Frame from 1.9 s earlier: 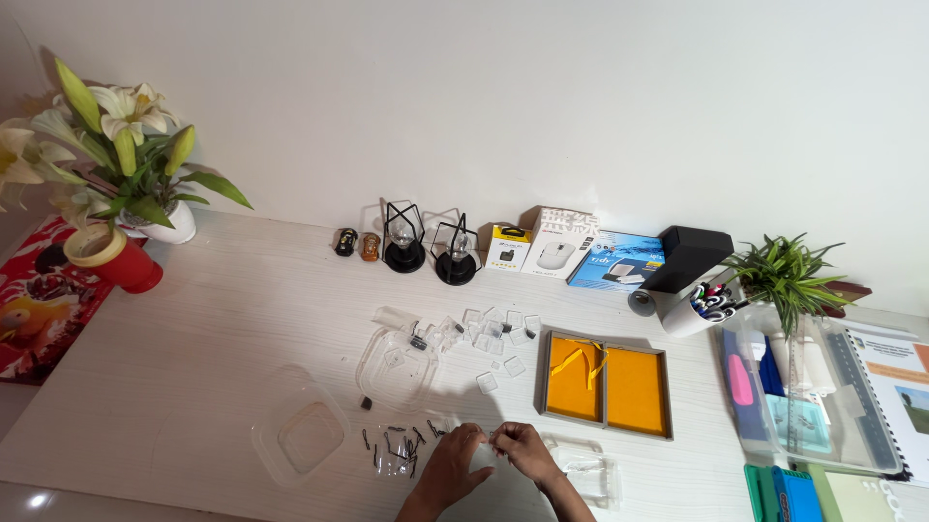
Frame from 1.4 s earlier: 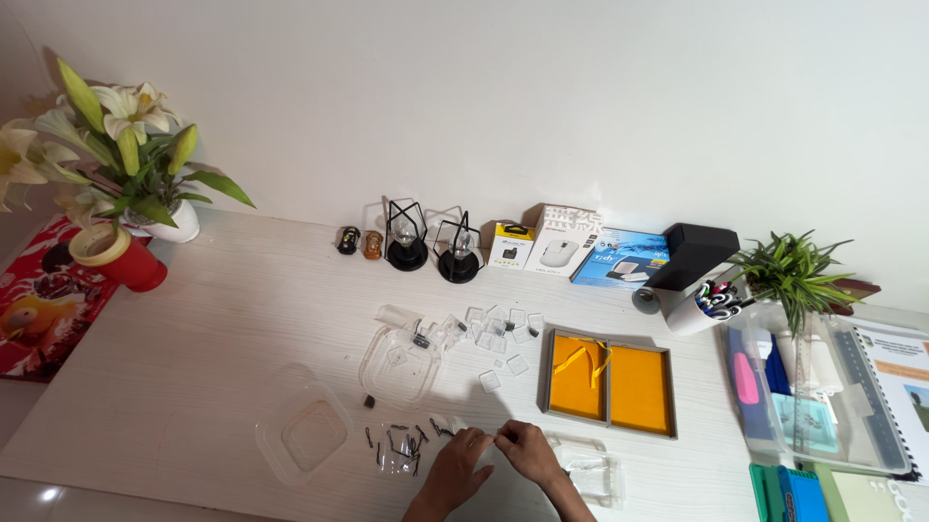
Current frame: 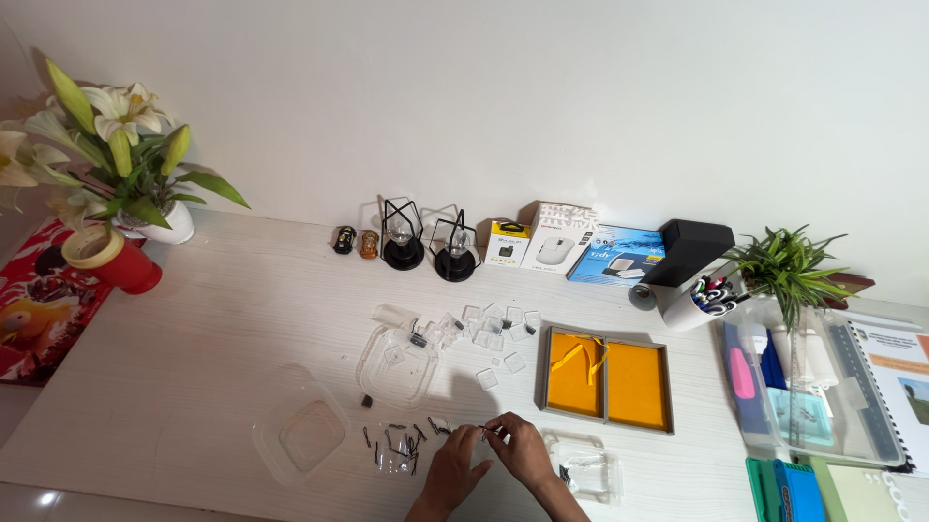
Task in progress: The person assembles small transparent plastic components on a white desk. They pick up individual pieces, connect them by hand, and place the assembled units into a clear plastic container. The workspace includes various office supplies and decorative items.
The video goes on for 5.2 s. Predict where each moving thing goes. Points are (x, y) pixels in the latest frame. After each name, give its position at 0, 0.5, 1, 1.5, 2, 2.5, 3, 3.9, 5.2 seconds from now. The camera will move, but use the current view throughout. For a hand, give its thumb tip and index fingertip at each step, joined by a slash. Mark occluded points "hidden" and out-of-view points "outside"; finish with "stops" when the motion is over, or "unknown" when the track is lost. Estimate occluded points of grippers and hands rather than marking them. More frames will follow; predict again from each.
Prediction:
small clear plastic bag: (480, 449) (479, 450) (480, 453) (481, 453) (483, 456) (483, 455) (483, 455) (476, 454) (475, 491)
small dark metal bit: (489, 429) (484, 440) (483, 447) (486, 446) (488, 449) (486, 448) (486, 447) (481, 449) hidden
left hand: (492, 466)/(478, 430) (491, 466)/(475, 432) (492, 470)/(478, 435) (493, 471)/(479, 435) (497, 476)/(484, 437) (498, 473)/(482, 436) (500, 474)/(484, 435) (485, 464)/(479, 435) (488, 479)/(488, 471)
right hand: (490, 434)/(491, 427) (490, 439)/(490, 433) (489, 443)/(484, 436) (493, 441)/(493, 437) (491, 439)/(491, 428) (491, 438)/(494, 433) (492, 440)/(492, 437) (493, 442)/(496, 438) (493, 470)/(494, 466)

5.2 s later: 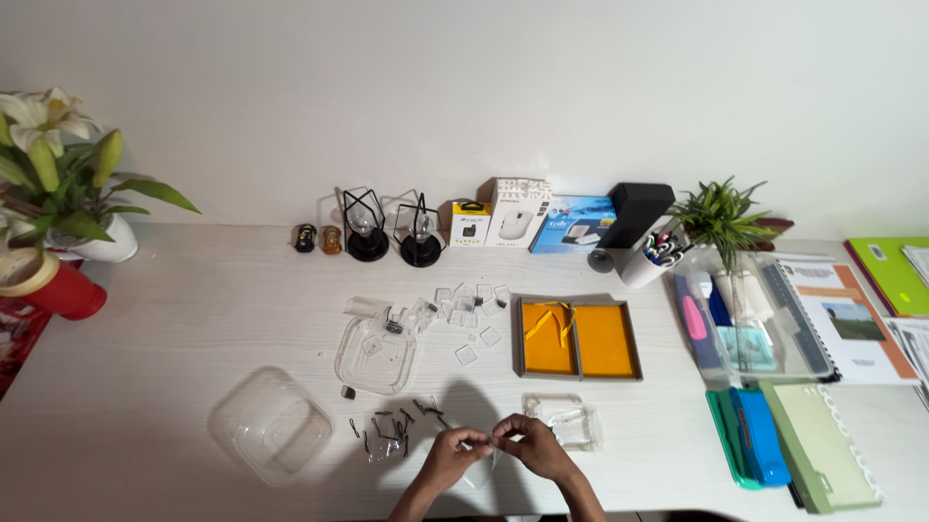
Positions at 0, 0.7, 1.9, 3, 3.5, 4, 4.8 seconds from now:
small clear plastic bag: (480, 465) (470, 466) (439, 459) (441, 456) (441, 450) (450, 449) (475, 386)
small dark metal bit: hidden (444, 414) (444, 416) (451, 404) (456, 397) (462, 400) (490, 373)
left hand: (491, 453)/(489, 445) (466, 457)/(466, 451) (432, 432)/(435, 431) (442, 431)/(443, 431) (436, 432)/(439, 431) (444, 424)/(444, 416) (478, 369)/(478, 367)
right hand: (496, 441)/(496, 438) (477, 452)/(469, 453) (454, 417)/(457, 415) (459, 405)/(459, 403) (464, 402)/(457, 396) (470, 401)/(457, 398) (494, 370)/(490, 374)

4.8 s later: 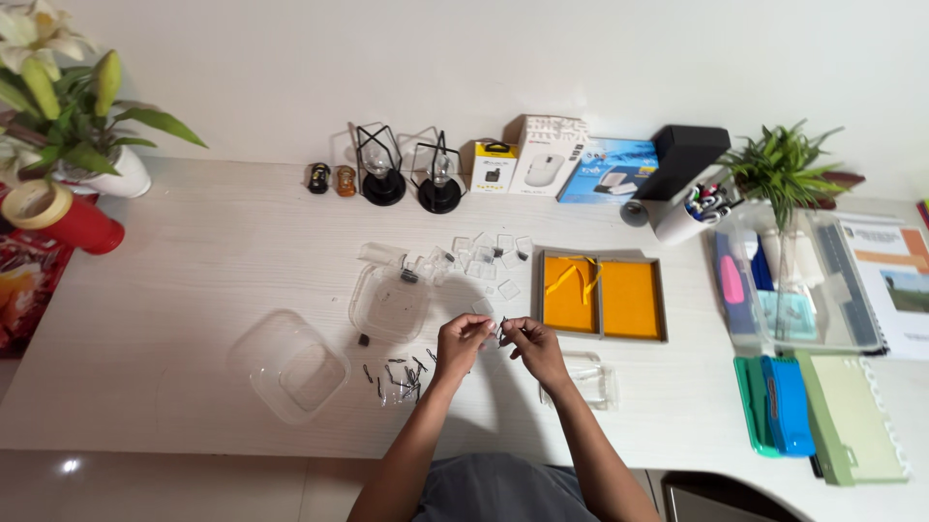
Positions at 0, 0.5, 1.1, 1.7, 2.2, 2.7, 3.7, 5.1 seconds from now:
small clear plastic bag: (486, 341) (492, 351) (497, 363) (499, 373) (494, 349) (496, 343) (494, 335) (494, 333)
small dark metal bit: (502, 329) (508, 342) (515, 360) (509, 361) (502, 356) (503, 350) stops
left hand: (490, 324)/(491, 322) (497, 340)/(498, 336) (508, 363)/(493, 353) (504, 371)/(503, 368) (493, 362)/(493, 365) (498, 355)/(493, 359) stops
right hand: (507, 327)/(503, 330) (510, 348)/(508, 347) (515, 362)/(514, 364) (511, 362)/(507, 366) (506, 358)/(509, 355) (507, 351)/(511, 350) (507, 357)/(511, 355) (503, 353)/(504, 351)

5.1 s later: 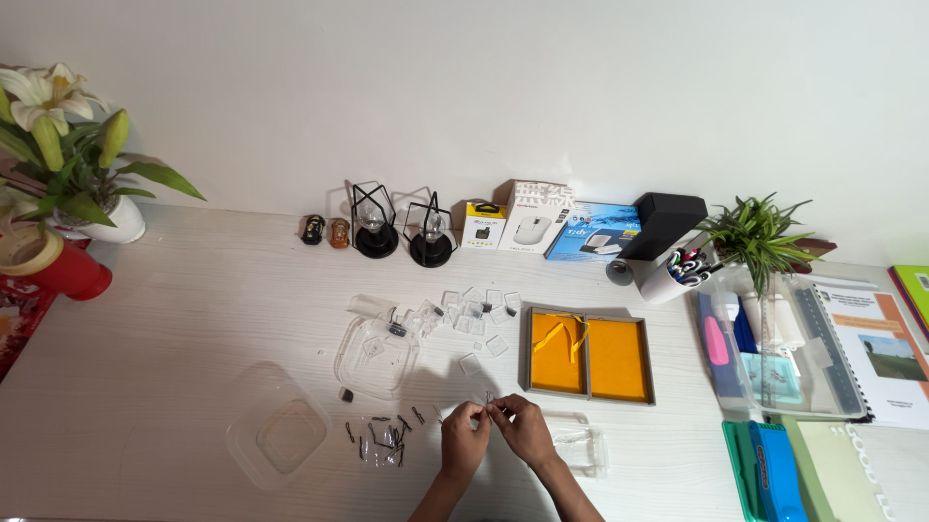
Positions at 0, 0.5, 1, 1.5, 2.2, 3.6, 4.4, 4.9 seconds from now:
small clear plastic bag: (482, 387) (482, 387) (482, 384) (489, 383) (501, 363) (500, 378) (496, 380) (485, 387)
small dark metal bit: (489, 400) (486, 399) (486, 395) (490, 395) (512, 373) (513, 391) hidden hidden
left hand: (489, 411)/(481, 415) (487, 410)/(482, 416) (486, 408)/(484, 410) (491, 409)/(487, 410) (505, 381)/(504, 381) (514, 406)/(510, 409) (506, 405)/(499, 407) (496, 411)/(489, 414)
right hand: (491, 410)/(492, 406) (487, 410)/(490, 405) (490, 407)/(492, 402) (495, 402)/(500, 405) (516, 388)/(518, 387) (525, 401)/(526, 401) (505, 402)/(510, 391) (498, 405)/(497, 405)

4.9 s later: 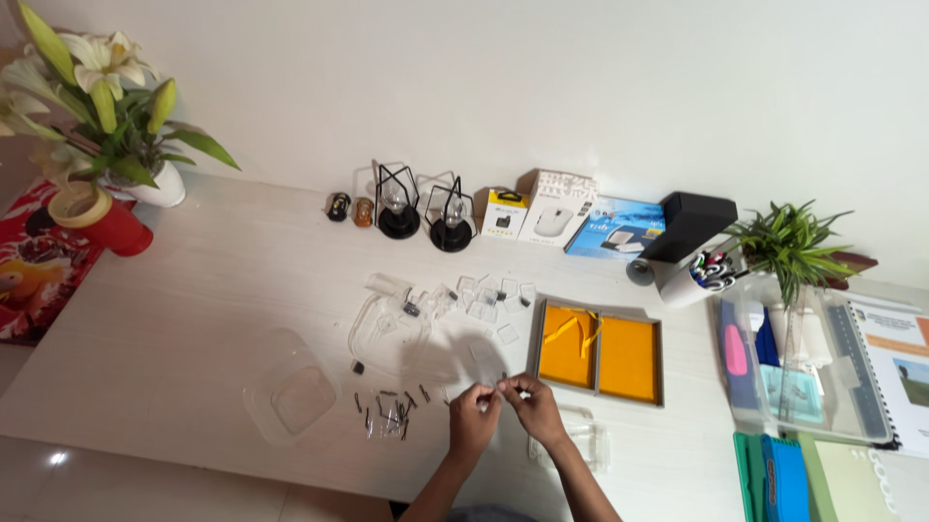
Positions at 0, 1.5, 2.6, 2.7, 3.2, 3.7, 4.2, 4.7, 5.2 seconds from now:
small clear plastic bag: (491, 368) (483, 436) (453, 438) (450, 440) (438, 444) (426, 435) (410, 432) (413, 419) (428, 417)
small dark metal bit: hidden (501, 394) (463, 424) (458, 425) (446, 436) hidden hidden hidden hidden
small dark metal bit: (450, 400) (450, 400) (450, 400) (450, 400) (450, 400) (450, 400) (447, 396) (453, 394) (474, 390)
left hand: (499, 393)/(492, 394) (495, 444)/(479, 411) (466, 449)/(458, 413) (463, 450)/(456, 415) (444, 450)/(448, 422) (427, 424)/(431, 406) (414, 408)/(412, 404) (421, 399)/(417, 393) (433, 400)/(434, 393)
right hand: (502, 387)/(501, 388) (504, 410)/(497, 402) (471, 424)/(477, 411) (464, 425)/(471, 421) (455, 435)/(461, 430) (478, 406)/(480, 401) (450, 399)/(455, 398) (456, 395)/(461, 398) (477, 394)/(475, 393)

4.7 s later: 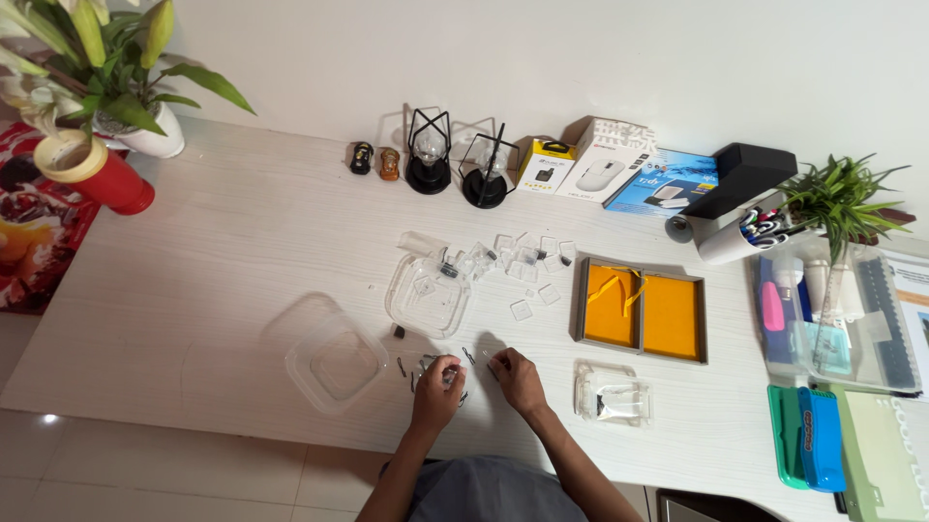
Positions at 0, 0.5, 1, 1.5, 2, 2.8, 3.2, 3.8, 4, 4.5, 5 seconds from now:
small clear plastic bag: (457, 389) (470, 385) (491, 381) (512, 388) (515, 395) (464, 401) (463, 401) (480, 398) (493, 399) (506, 403) (491, 396)
small dark metal bit: (493, 361) (513, 356) (523, 353) (529, 363) (526, 378) hidden hidden hidden hidden hidden hidden
small dark metal bit: (469, 355) (469, 355) (469, 355) (469, 355) (469, 355) (469, 355) (486, 379) (516, 374) (515, 384) (523, 400) (507, 395)
left hand: (465, 369)/(458, 363) (474, 368)/(474, 361) (495, 361)/(497, 358) (511, 368)/(514, 363) (519, 381)/(520, 377) (457, 385)/(456, 384) (452, 392)/(451, 389) (467, 392)/(466, 387) (482, 392)/(481, 388) (500, 392)/(500, 391) (484, 391)/(484, 390)
right hand: (494, 362)/(497, 363) (515, 359)/(511, 357) (523, 353)/(524, 339) (530, 368)/(532, 359) (531, 384)/(530, 375) (488, 389)/(490, 373) (494, 379)/(496, 379) (516, 373)/(510, 366) (514, 379)/(507, 375) (519, 393)/(517, 382) (505, 392)/(503, 378)

